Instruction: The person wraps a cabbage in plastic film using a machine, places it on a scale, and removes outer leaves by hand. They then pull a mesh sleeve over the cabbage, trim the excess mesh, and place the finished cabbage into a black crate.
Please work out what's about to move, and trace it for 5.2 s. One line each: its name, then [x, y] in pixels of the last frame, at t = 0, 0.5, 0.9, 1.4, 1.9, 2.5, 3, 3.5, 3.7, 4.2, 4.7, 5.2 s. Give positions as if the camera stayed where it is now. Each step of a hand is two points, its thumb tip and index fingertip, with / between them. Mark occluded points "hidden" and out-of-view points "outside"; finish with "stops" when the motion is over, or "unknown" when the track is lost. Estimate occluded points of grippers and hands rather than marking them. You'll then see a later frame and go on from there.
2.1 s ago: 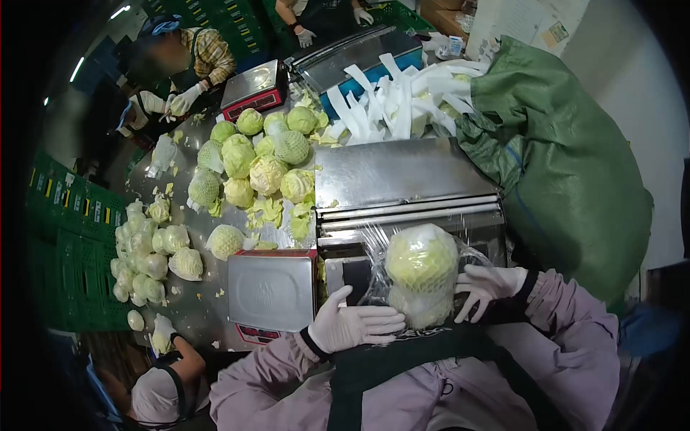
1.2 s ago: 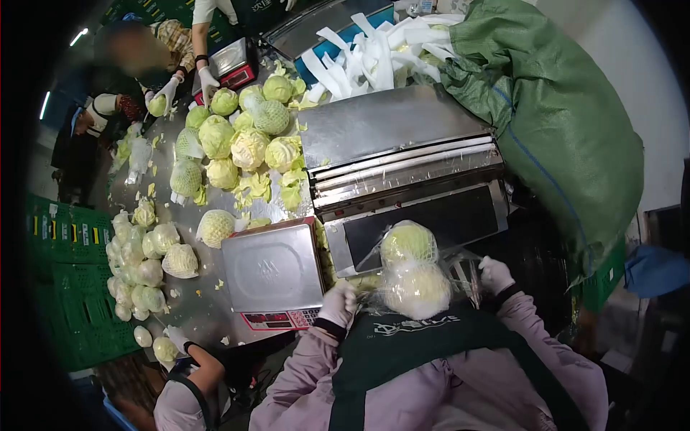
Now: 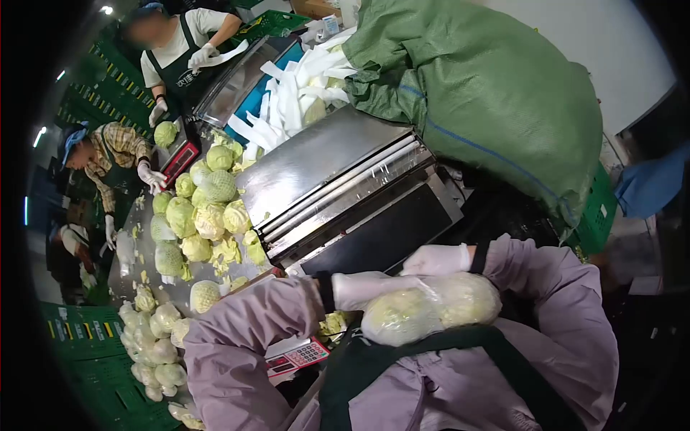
film-wrapped pair of cabbages: [431, 308] [443, 265] [333, 138] [309, 77] stops
large pale green cabbage: [181, 217] [181, 217] [181, 217] [181, 217] [181, 217] [174, 218] [205, 310] [255, 335] [256, 340] [256, 340] [262, 354] [274, 375]
left hand: [413, 282]/[420, 294] [398, 266]/[389, 238] [285, 276]/[284, 261] [220, 316]/[218, 311] [183, 235]/[183, 246] [168, 217]/[167, 221] [203, 330]/[201, 311] [258, 349]/[243, 345] [254, 372]/[245, 368] [283, 374]/[277, 370] [276, 354]/[261, 360] [272, 392]/[271, 356]
right hand: [410, 278]/[415, 281] [439, 239]/[424, 260] [316, 107]/[309, 112] [298, 74]/[293, 60] [294, 116]/[287, 116] [273, 107]/[269, 102] [254, 189]/[244, 180] [283, 320]/[271, 317] [285, 323]/[274, 320] [248, 321]/[238, 314] [259, 344]/[249, 337] [259, 355]/[271, 357]

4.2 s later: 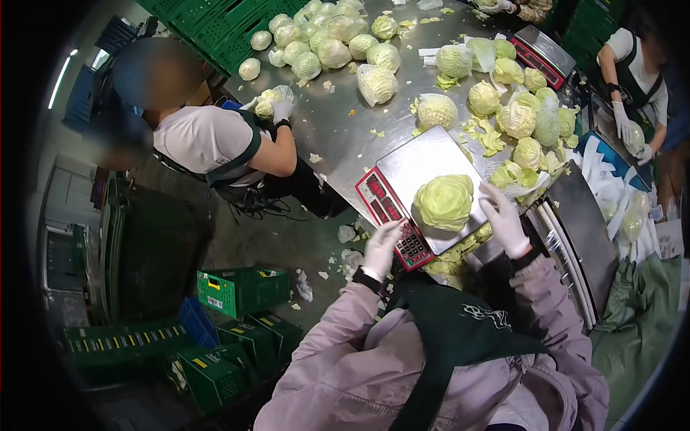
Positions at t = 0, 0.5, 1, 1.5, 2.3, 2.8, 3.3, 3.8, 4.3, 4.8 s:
large pale green cabbage: [444, 204] [433, 214] [443, 252] [466, 286] [504, 309] [499, 301] [502, 304] [503, 304] [499, 307] [511, 314]
left hand: [397, 231]/[397, 221] [441, 235]/[415, 205] [419, 252]/[441, 231] [462, 237]/[481, 240] [538, 257]/[537, 262] [518, 240]/[519, 254] [534, 244]/[532, 256] [534, 250]/[533, 260] [523, 285]/[529, 272] [535, 278]/[537, 270]
right hand: [482, 204]/[482, 187] [455, 216]/[456, 200] [487, 247]/[478, 256] [507, 253]/[499, 236] [525, 301]/[521, 292] [547, 299]/[543, 297] [524, 291]/[521, 282] [532, 294]/[530, 285] [548, 354]/[544, 353] [531, 319]/[531, 312]

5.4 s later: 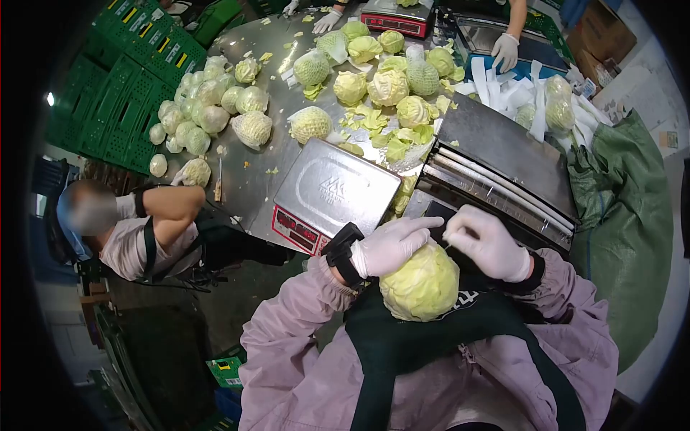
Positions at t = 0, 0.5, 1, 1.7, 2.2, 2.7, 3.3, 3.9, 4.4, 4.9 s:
large pale green cabbage: [418, 280] [413, 273] [393, 269] [378, 282] [378, 288] [378, 279] [383, 273] [398, 278] [422, 275] [409, 265]
left hand: [425, 235]/[436, 220] [415, 227]/[429, 219] [380, 243]/[403, 234] [372, 286]/[366, 246] [370, 295]/[365, 250] [366, 274]/[365, 237] [371, 264]/[368, 230] [386, 252]/[400, 216] [420, 215]/[436, 216] [391, 251]/[407, 228]
right hand: [450, 242]/[450, 240] [443, 285]/[438, 270] [452, 255]/[448, 253] [413, 275]/[400, 246] [430, 248]/[425, 231] [407, 271]/[402, 259] [412, 263]/[407, 251] [437, 272]/[402, 246] [448, 263]/[440, 256] [478, 255]/[476, 258]

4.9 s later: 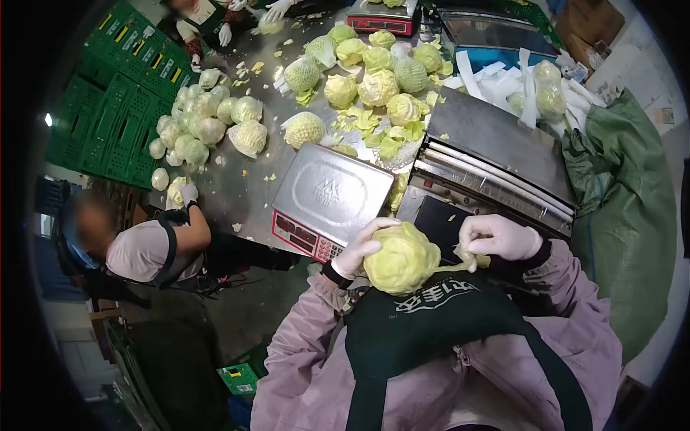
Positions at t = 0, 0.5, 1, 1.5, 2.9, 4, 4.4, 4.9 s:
large pale green cabbage: [401, 259] [398, 272] [394, 272] [395, 270] [390, 258] [384, 273] [380, 277] [375, 278]
left hand: [381, 245]/[399, 223] [381, 235]/[399, 235] stops
right hand: [468, 244]/[467, 248] [415, 257]/[409, 250] [426, 263]/[414, 243] [423, 267]/[419, 258] [420, 247]/[413, 227] [414, 270]/[402, 248] [407, 264]/[404, 258] [413, 237]/[412, 239]

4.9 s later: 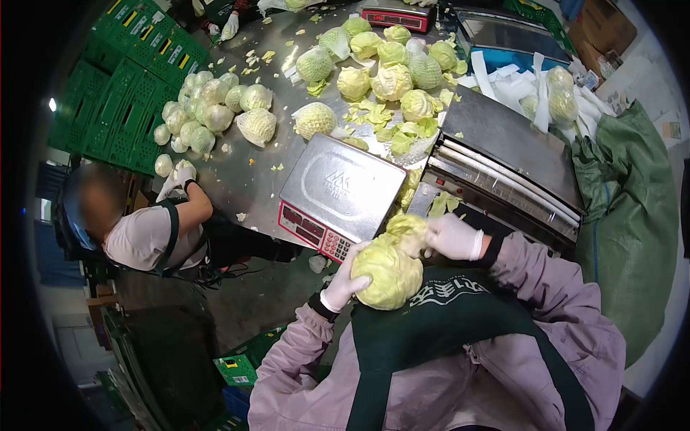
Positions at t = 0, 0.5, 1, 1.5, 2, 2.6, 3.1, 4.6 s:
large pale green cabbage: [386, 274] [394, 274] [403, 271] [393, 265] [389, 260] [360, 255] [348, 249] [411, 195]
left hand: [372, 281]/[375, 243] [388, 294]/[390, 232] [400, 300]/[399, 225] [383, 280]/[388, 225] [359, 256]/[387, 238] [346, 248]/[369, 232] [334, 251]/[355, 232] [381, 173]/[405, 172]
right hand: [426, 234]/[425, 236] [405, 260]/[395, 231] [425, 262]/[421, 255] [417, 232]/[400, 216] [420, 270]/[415, 257] [439, 228]/[438, 222] [443, 247]/[437, 223] [433, 211]/[443, 177]

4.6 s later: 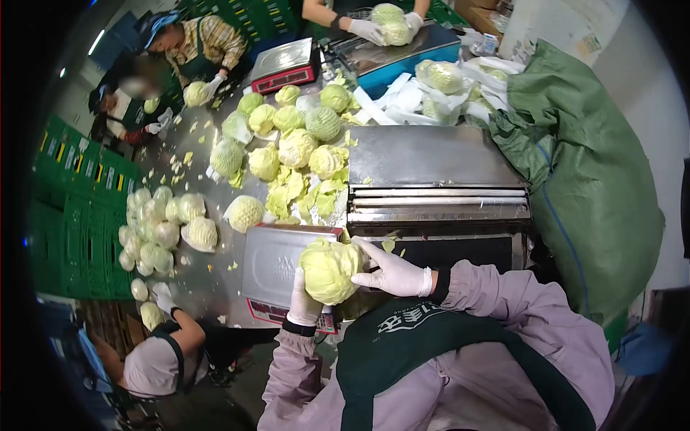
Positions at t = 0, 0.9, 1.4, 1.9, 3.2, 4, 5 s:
large pale green cabbage: [331, 270] [450, 157] [451, 158] [451, 158] [439, 265] [425, 291] [509, 326]
sheet of clear plastic film: hidden hidden [453, 198] [476, 134] [437, 264] [426, 293] [492, 326]
left hand: [298, 263]/[323, 246] [419, 155]/[415, 152] [403, 207]/[415, 204] [379, 122]/[387, 105] [414, 291]/[414, 290] [379, 293]/[381, 303] [490, 294]/[494, 302]
right hand: [354, 278]/[356, 238] [480, 169]/[473, 163] [496, 206]/[490, 202] [549, 140]/[539, 134] [466, 278]/[455, 276] [476, 293]/[473, 302] [514, 331]/[516, 297]

